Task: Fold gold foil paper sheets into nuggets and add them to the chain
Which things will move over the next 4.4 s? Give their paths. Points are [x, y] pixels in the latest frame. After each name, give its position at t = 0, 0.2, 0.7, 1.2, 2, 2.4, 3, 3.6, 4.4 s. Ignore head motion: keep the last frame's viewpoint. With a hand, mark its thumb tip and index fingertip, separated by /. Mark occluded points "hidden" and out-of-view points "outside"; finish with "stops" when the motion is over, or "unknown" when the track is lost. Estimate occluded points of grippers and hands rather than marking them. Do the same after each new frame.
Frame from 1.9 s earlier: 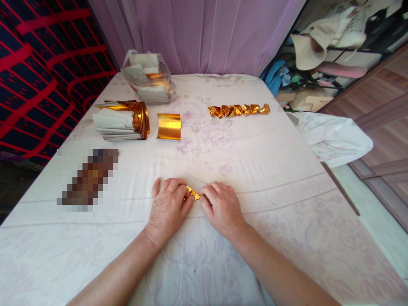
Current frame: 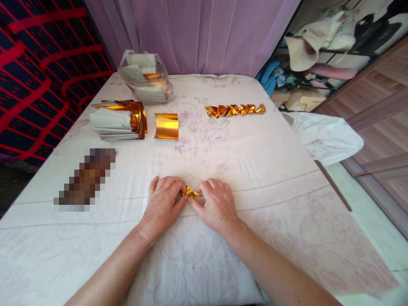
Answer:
left hand: [184, 195]/[185, 196] [183, 195]/[185, 196] [172, 191]/[184, 189] [180, 193]/[186, 188] [187, 198]/[187, 195] [187, 197]/[187, 201] stops
right hand: [193, 196]/[199, 194] [196, 195]/[199, 195] [199, 200]/[190, 196] [198, 200]/[191, 195] [199, 197]/[195, 197] [199, 194]/[201, 200] [201, 189]/[200, 192] [203, 189]/[200, 191] [208, 192]/[201, 193]

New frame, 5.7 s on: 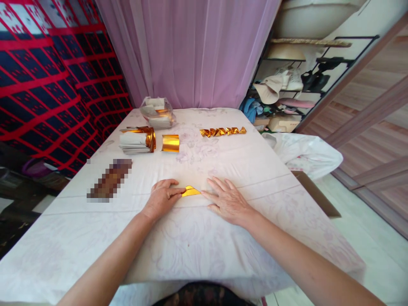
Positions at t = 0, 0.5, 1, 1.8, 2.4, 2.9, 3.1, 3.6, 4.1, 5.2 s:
left hand: [179, 194]/[186, 190] [176, 194]/[187, 190] [176, 205]/[187, 197] [164, 205]/[181, 199] [186, 198]/[185, 188] [186, 196]/[190, 191] [188, 192]/[195, 187] [185, 195]/[191, 197] [186, 196]/[190, 197] [185, 205]/[192, 201]
right hand: [208, 206]/[201, 193] [202, 207]/[196, 195] [193, 208]/[192, 197] [197, 207]/[194, 198] [198, 204]/[194, 198] [214, 195]/[203, 191] [213, 195]/[201, 188] [203, 196]/[196, 195] [200, 198]/[196, 197] [196, 199]/[196, 202]

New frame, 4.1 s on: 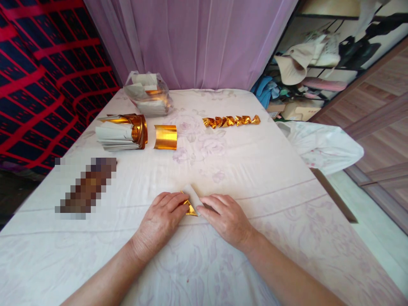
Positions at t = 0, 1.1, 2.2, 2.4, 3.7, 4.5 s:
left hand: [184, 209]/[189, 208] [183, 221]/[192, 214] [179, 226]/[193, 219] stops

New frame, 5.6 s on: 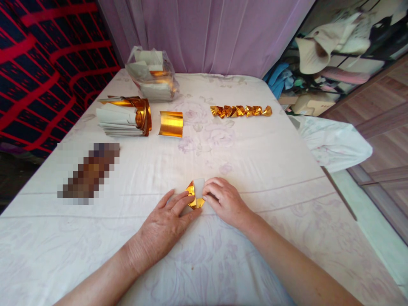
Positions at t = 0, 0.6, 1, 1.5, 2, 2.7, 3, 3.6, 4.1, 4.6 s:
left hand: [185, 217]/[200, 210] [193, 213]/[195, 211] [191, 210]/[192, 211] [182, 195]/[196, 189] [189, 216]/[193, 204] [185, 212]/[193, 203] [184, 214]/[193, 206] [186, 215]/[193, 207] [186, 215]/[192, 208] [185, 213]/[188, 212]
right hand: [205, 193]/[204, 199] [215, 190]/[203, 183] [218, 193]/[203, 186] [204, 201]/[198, 202] [199, 211]/[194, 211] [196, 202]/[194, 201] [197, 201]/[193, 201] [199, 200]/[194, 201] [196, 200]/[193, 201] [195, 201]/[193, 200]

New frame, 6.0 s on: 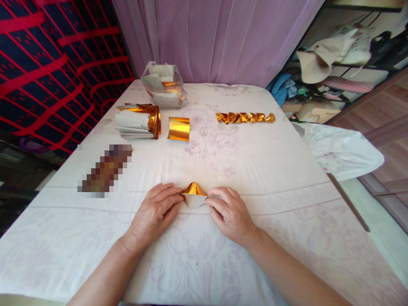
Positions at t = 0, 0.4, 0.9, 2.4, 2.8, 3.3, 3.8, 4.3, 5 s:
folded gold foil paper: [194, 193] [193, 190] [193, 189] [193, 187] [193, 186] [193, 186] [194, 184] stops
right hand: [213, 204]/[204, 205] [206, 206]/[197, 200] [204, 203]/[197, 198] [199, 198]/[197, 196] [198, 199]/[196, 196] [199, 199]/[197, 197] [202, 190]/[200, 193] [204, 186]/[202, 185] [199, 185]/[200, 181]

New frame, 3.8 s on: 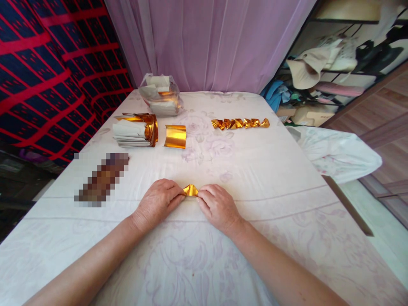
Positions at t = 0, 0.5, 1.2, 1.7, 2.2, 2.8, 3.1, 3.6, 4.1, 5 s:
folded gold foil paper: [191, 190] [192, 190] [192, 189] [192, 190] [193, 191] [193, 191] [192, 191] [196, 195] [189, 188] [182, 193]
left hand: [183, 195]/[183, 195] [184, 190]/[183, 191] [187, 188]/[184, 188] [187, 190]/[189, 186] [188, 192]/[189, 188] [188, 192]/[187, 197] [189, 194]/[187, 201] [186, 192]/[184, 202] [184, 189]/[185, 186] [182, 182]/[178, 193]
right hand: [198, 197]/[197, 200] [200, 193]/[199, 192] [196, 192]/[197, 188] [197, 192]/[194, 187] [197, 194]/[195, 188] [199, 193]/[196, 192] [192, 194]/[192, 196] [200, 182]/[198, 189] [196, 187]/[196, 195] [196, 193]/[195, 203]

